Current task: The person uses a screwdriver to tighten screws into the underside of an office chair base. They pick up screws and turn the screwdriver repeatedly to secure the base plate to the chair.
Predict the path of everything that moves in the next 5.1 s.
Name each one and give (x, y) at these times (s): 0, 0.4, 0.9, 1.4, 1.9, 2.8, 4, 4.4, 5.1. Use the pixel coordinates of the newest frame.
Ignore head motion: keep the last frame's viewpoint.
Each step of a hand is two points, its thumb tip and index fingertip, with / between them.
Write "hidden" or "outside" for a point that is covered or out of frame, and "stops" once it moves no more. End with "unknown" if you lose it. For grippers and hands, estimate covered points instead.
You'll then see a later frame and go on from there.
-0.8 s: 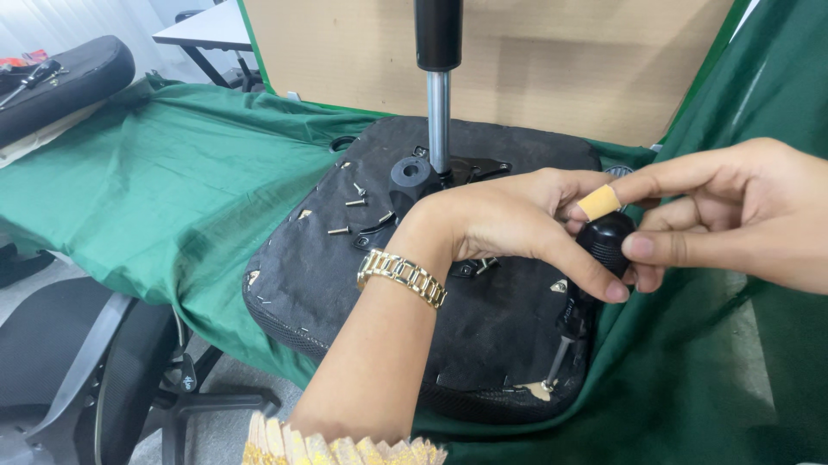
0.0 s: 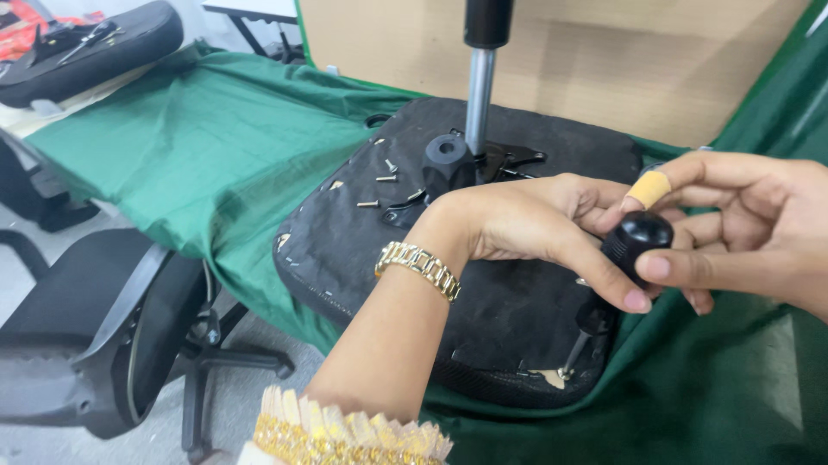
left hand: (629, 303)/(672, 247) (607, 302)/(640, 247) (618, 319)/(660, 267) (639, 320)/(683, 270) (642, 324)/(689, 288) (639, 321)/(673, 297) (619, 278)/(657, 235) (631, 284)/(627, 267) (634, 289)/(644, 257)
right hand: (649, 257)/(632, 201) (642, 235)/(621, 207) (642, 248)/(631, 213) (651, 259)/(639, 225) (654, 259)/(644, 219) (659, 244)/(619, 205) (651, 239)/(631, 208) (626, 233)/(619, 203) (629, 228)/(637, 197)

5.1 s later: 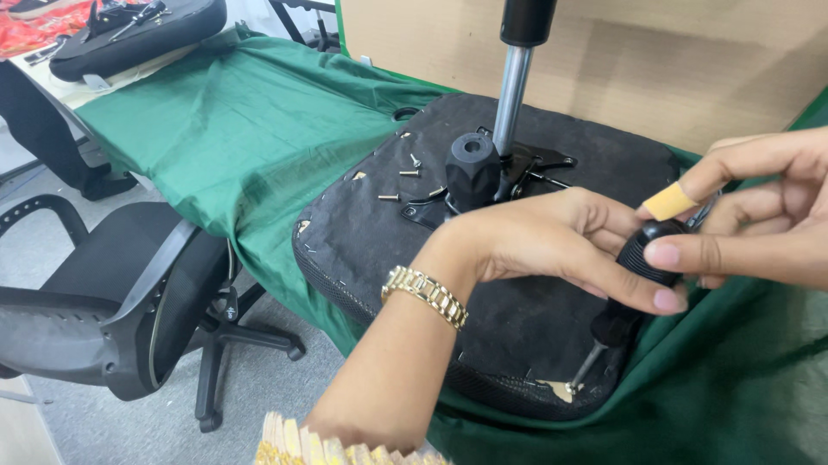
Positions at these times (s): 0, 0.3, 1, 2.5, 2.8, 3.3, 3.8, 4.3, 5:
black-handled screwdriver: (634, 284) (632, 281) (635, 277) (649, 289) (656, 292) (652, 287) (643, 280) stops
left hand: (663, 308)/(676, 275) (654, 300)/(658, 286) (653, 287)/(650, 268) (654, 299)/(673, 272) (683, 314)/(704, 300) (679, 319)/(708, 301) (654, 314)/(689, 299) (645, 319)/(706, 301) (641, 327)/(704, 308)
right hand: (660, 242)/(673, 211) (675, 248)/(655, 212) (654, 243)/(654, 201) (681, 248)/(657, 211) (663, 250)/(698, 212) (675, 245)/(680, 219) (677, 246)/(673, 215) (676, 248)/(653, 209) (659, 256)/(648, 205)

